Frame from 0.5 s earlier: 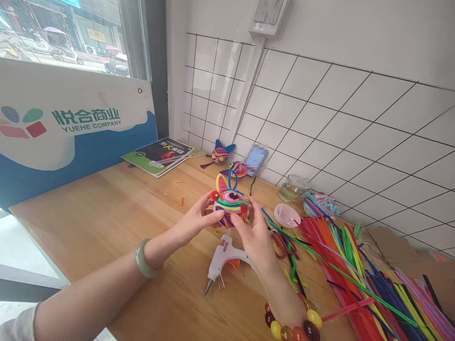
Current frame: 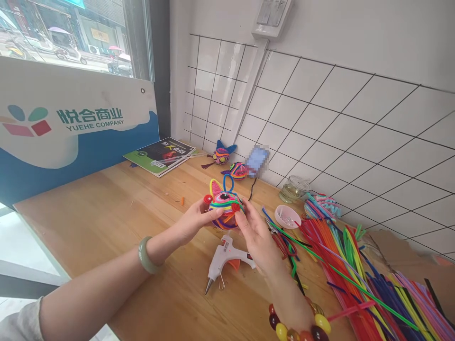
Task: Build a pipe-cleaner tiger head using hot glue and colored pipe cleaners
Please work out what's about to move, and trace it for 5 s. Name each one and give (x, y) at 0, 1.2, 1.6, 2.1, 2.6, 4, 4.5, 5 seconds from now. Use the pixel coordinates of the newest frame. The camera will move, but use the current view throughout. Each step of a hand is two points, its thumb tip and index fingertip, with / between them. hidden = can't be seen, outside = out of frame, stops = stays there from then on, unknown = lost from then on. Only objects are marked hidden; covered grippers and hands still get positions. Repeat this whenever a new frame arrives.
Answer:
multicolored pipe-cleaner tiger head with blue loop: (225, 207) (224, 206) (225, 205) (223, 202) (210, 191) (182, 165) (216, 195) (224, 204)
red pipe cleaner: hidden hidden hidden hidden (288, 291) (282, 281) (250, 214) (229, 213)
left hand: (224, 209)/(229, 203) (223, 222)/(233, 198) (224, 224)/(229, 200) (217, 211)/(229, 198) (204, 189)/(216, 183) (175, 162)/(183, 158) (210, 194)/(223, 190) (218, 203)/(229, 200)
right hand: (239, 211)/(237, 196) (245, 211)/(251, 195) (229, 219)/(245, 197) (252, 208)/(251, 196) (328, 204)/(336, 202) (270, 240)/(269, 241) (256, 219)/(244, 210) (242, 226)/(229, 214)

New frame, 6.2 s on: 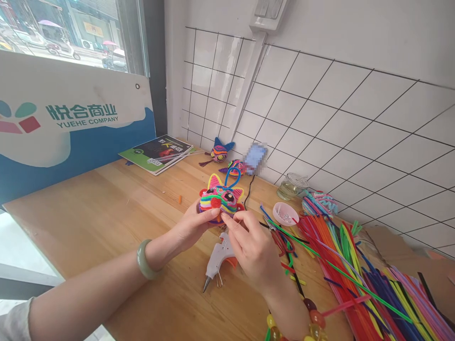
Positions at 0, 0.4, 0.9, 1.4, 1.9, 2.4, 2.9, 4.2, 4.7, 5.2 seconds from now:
multicolored pipe-cleaner tiger head with blue loop: (219, 202) (219, 203) (219, 204) (220, 206) (220, 206) (220, 206) (219, 206) (205, 185) (205, 187) (203, 188)
white hot glue gun: (223, 252) (223, 252) (223, 252) (223, 252) (223, 252) (223, 252) (223, 252) (223, 252) (223, 254) (251, 211)
red pipe cleaner: hidden (230, 219) (234, 220) (234, 220) (233, 217) (241, 222) (241, 222) (295, 272) stops
left hand: (223, 210)/(230, 200) (217, 206)/(227, 203) (216, 203)/(227, 204) (216, 202)/(228, 205) (216, 204)/(227, 204) (206, 192)/(228, 199) (202, 190)/(227, 198) (194, 178)/(207, 177) stops
right hand: (235, 226)/(221, 214) (233, 226)/(223, 219) (237, 226)/(224, 218) (234, 226)/(226, 217) (235, 224)/(225, 216) (240, 223)/(226, 212) (240, 223)/(226, 213) (277, 229)/(283, 241) (230, 263)/(237, 264) (250, 217)/(243, 226)

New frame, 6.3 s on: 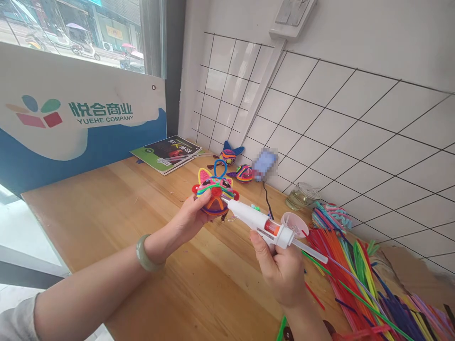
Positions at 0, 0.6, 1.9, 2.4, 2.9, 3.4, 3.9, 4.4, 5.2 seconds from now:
multicolored pipe-cleaner tiger head with blue loop: (215, 196) (215, 197) (214, 195) (203, 183) (196, 175) (214, 193) (221, 202) (227, 208) (229, 211)
white hot glue gun: (263, 225) (263, 226) (275, 218) (270, 224) (223, 254) (219, 254) stops
red pipe cleaner: (314, 296) (314, 296) (314, 296) (314, 296) (314, 296) (274, 230) (252, 228) (242, 220) (239, 219)
left hand: (212, 191)/(224, 189) (213, 192)/(226, 190) (208, 188)/(221, 186) (195, 173)/(208, 172) (183, 165)/(197, 164) (208, 185)/(222, 181) (219, 196)/(233, 193) (222, 202)/(237, 205) (223, 204)/(236, 207)
right hand: (254, 234)/(254, 243) (254, 233)/(253, 235) (267, 226)/(255, 232) (273, 226)/(260, 238) (233, 240)/(233, 251) (274, 234)/(268, 227) (250, 229)/(242, 221) (243, 239)/(234, 219) (240, 240)/(230, 220)

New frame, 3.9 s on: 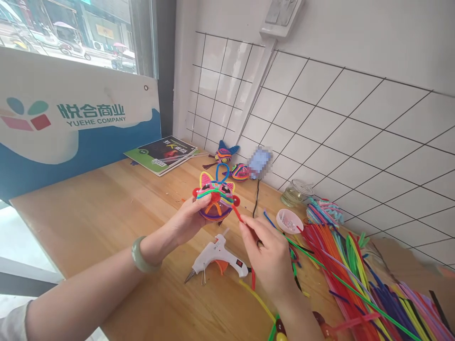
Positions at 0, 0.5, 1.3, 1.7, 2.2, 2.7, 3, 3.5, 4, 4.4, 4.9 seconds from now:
multicolored pipe-cleaner tiger head with blue loop: (215, 201) (221, 207) (224, 209) (224, 208) (224, 208) (223, 208) (221, 208) stops
red pipe cleaner: (244, 225) (233, 218) (230, 217) (231, 215) (231, 216) hidden hidden hidden hidden (239, 232) (239, 234)
left hand: (213, 195)/(227, 192) (216, 201)/(231, 204) (217, 203)/(231, 206) (219, 203)/(231, 207) (215, 200)/(231, 204) (226, 210)/(233, 208) (225, 210)/(229, 206) (219, 204)/(227, 204) (218, 201)/(230, 204) stops
right hand: (244, 227)/(237, 220) (237, 237)/(227, 218) (235, 238)/(225, 218) (236, 237)/(223, 219) (236, 234)/(224, 218) (234, 233)/(224, 219) (232, 233)/(222, 220) (229, 235)/(224, 221) (232, 235)/(224, 224) stops

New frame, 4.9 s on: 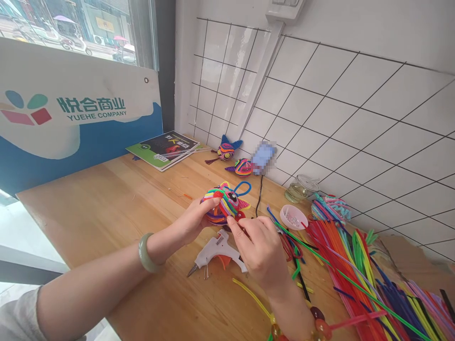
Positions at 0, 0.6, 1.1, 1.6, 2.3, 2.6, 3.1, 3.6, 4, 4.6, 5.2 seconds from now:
multicolored pipe-cleaner tiger head with blue loop: (222, 205) (222, 205) (221, 205) (222, 207) (219, 199) (216, 196) (217, 198) (218, 200) (218, 198) (219, 203) (221, 205)
red pipe cleaner: (243, 230) (241, 228) (240, 228) (240, 229) (240, 229) (241, 231) (240, 229) (241, 229) (241, 229) (239, 228) (229, 213)
left hand: (222, 199)/(235, 202) (223, 198)/(233, 200) (224, 199)/(233, 195) (224, 199)/(234, 204) (225, 200)/(223, 198) (226, 203)/(217, 192) (224, 199)/(220, 195) (223, 199)/(221, 199) (224, 200)/(219, 195) (223, 199)/(227, 200) (222, 198)/(231, 202)

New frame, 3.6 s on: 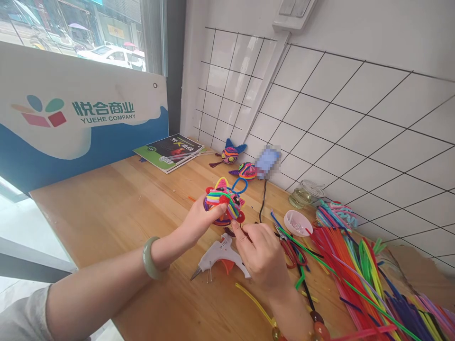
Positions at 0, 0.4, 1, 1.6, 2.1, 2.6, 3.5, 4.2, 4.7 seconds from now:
red pipe cleaner: (245, 233) (245, 233) (244, 232) (234, 217) (231, 212) (231, 212) (228, 209) (236, 227) (238, 231)
left hand: (228, 203)/(225, 203) (229, 203)/(224, 199) (229, 202)/(232, 204) (227, 202)/(236, 206) (227, 203)/(236, 210) (228, 203)/(237, 208) (225, 200)/(239, 206) (225, 200)/(234, 206) (224, 198)/(236, 204)

